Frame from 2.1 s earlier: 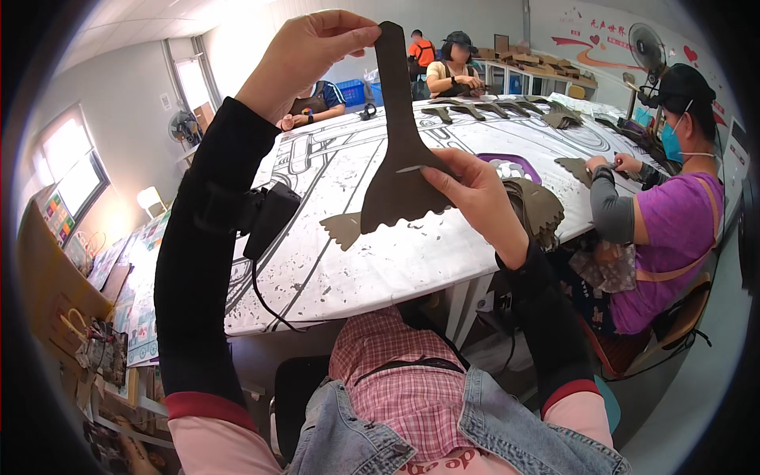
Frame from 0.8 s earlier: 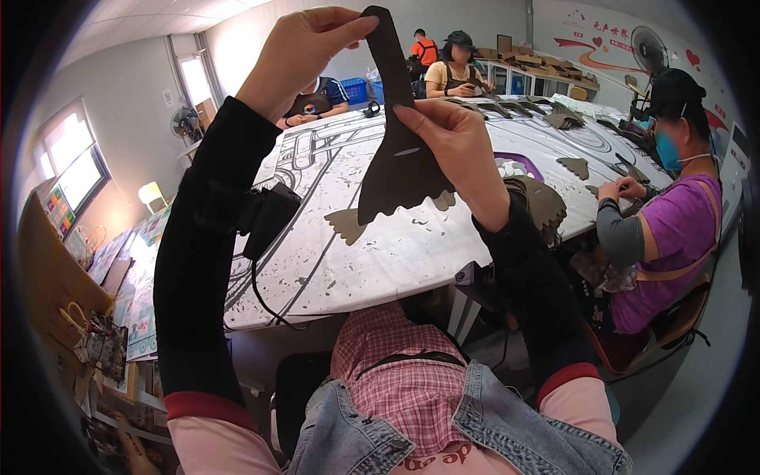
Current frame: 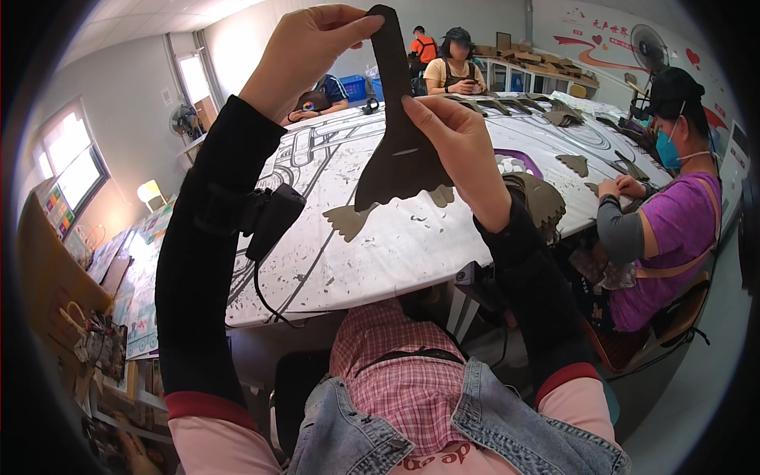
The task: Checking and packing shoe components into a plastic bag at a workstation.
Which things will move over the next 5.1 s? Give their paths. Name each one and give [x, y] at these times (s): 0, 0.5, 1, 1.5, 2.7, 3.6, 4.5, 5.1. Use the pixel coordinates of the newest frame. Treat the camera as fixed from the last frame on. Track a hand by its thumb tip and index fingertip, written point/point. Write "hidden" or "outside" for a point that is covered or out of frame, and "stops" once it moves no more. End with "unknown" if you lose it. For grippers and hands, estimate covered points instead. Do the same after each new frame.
olive fan-shaped shoe piece with long strap: [403, 139] [413, 141] [411, 147] [408, 146] [410, 147] [396, 137] [550, 186] hidden
left hand: [368, 26]/[361, 26] [403, 100]/[397, 95] [397, 78]/[395, 78] [397, 69]/[395, 72] [398, 70]/[396, 73] [372, 25]/[367, 21] [369, 193]/[374, 190] [357, 238]/[350, 218]
right hand: [410, 104]/[400, 111] [419, 105]/[411, 108] [415, 115]/[408, 118] [415, 128]/[410, 120] [414, 131]/[410, 121] [418, 125]/[412, 117] [531, 154]/[530, 153] [490, 170]/[492, 161]

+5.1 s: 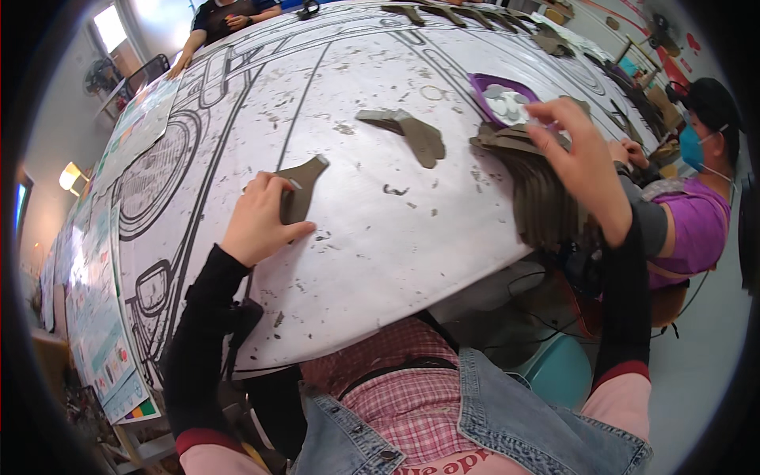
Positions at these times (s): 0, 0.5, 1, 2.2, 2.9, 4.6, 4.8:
olive scalloped fan-shaped shoe piece: [297, 190] [290, 175] [290, 176] [328, 243] [332, 268] stops
single olive strap piece: hidden hidden hidden [421, 167] [424, 257] hidden [417, 258]
left hand: [303, 221]/[288, 189] [282, 193]/[286, 182] [278, 193]/[280, 188] [313, 287]/[321, 266] [373, 330]/[381, 279] [377, 319]/[401, 282] [381, 319]/[399, 275]
right hand: [530, 134]/[530, 117] [421, 149]/[430, 134] [415, 144]/[432, 129] [415, 175]/[421, 170] [426, 243]/[430, 247] unknown

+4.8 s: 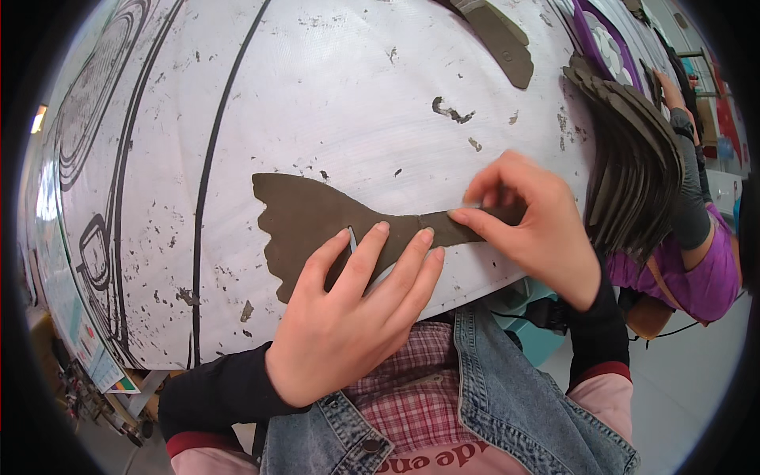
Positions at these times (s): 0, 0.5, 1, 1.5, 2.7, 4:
olive scalloped fan-shaped shoe piece: [321, 223] [383, 231] [370, 250] hidden hidden [629, 174]
single olive strap piece: [457, 227] [477, 215] [466, 146] hidden hidden [601, 90]
left hand: [392, 307]/[431, 255] [363, 240]/[380, 211] [408, 227]/[389, 188] unknown
right hand: [470, 228]/[470, 213] [408, 302]/[432, 221] [479, 288]/[508, 224] unknown

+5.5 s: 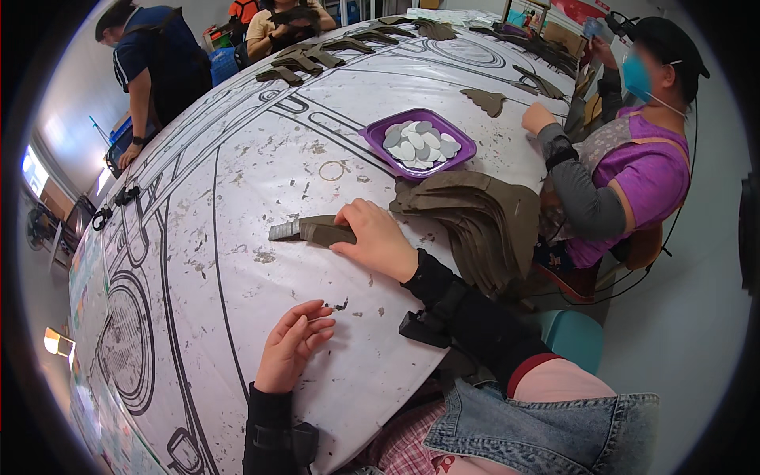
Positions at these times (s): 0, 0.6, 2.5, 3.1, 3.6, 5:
small stack of olive strap pieces: [318, 230] [320, 230] [312, 225] [309, 227] [313, 227] [296, 229]
right hand: [338, 247]/[344, 224] [336, 245]/[345, 228] [334, 207]/[336, 208] [331, 212]/[339, 207] [324, 196]/[337, 200] [309, 219]/[335, 229]

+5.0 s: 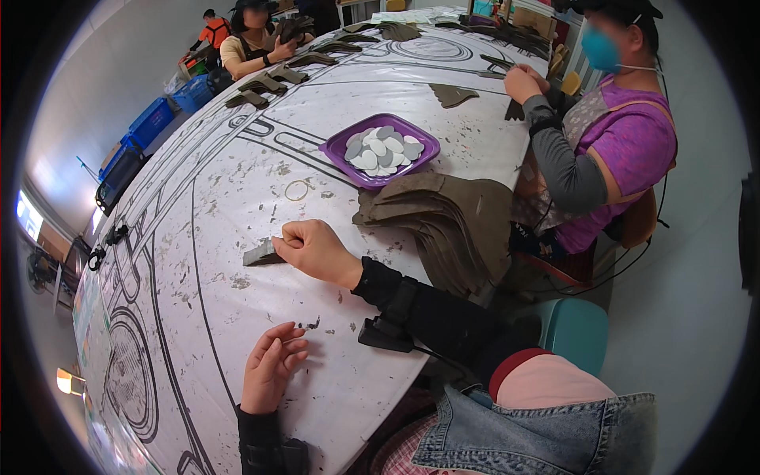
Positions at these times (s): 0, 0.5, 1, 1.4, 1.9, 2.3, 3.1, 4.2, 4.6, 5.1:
small stack of olive strap pieces: [266, 253] [266, 253] [265, 254] [285, 249] stops
thick stack of olive fan-shaped shoe pieces: [449, 221] [449, 221] [449, 221] [449, 221] [452, 224] [456, 237] [455, 241] [477, 246] [500, 230] [450, 63]

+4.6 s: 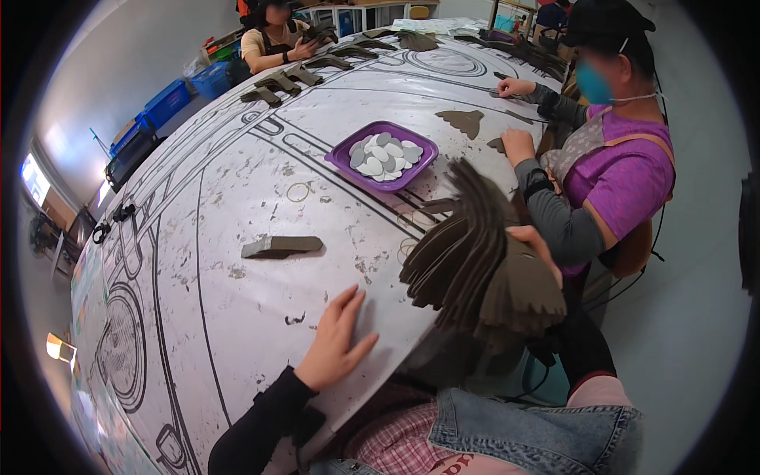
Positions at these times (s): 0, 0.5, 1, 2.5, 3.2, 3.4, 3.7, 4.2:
small stack of olive strap pieces: [283, 246] [283, 246] [283, 246] [276, 251] [213, 306] [174, 327] [137, 338] [98, 417]
thick stack of olive fan-shaped shoe pieces: [481, 252] [461, 90] [409, 102] [400, 108] stops
left hand: [373, 332]/[361, 290] [391, 354]/[379, 308] [395, 357]/[387, 313] [289, 338]/[305, 322] [244, 321]/[236, 300] [193, 331]/[197, 317] [143, 339]/[147, 332] [95, 415]/[98, 413]
right hand: [510, 262]/[505, 232] [483, 71]/[471, 65] [424, 79]/[419, 84] [292, 259]/[292, 232] [226, 315]/[229, 306] [271, 224]/[239, 231] [294, 363]/[286, 353] [326, 371]/[318, 365]

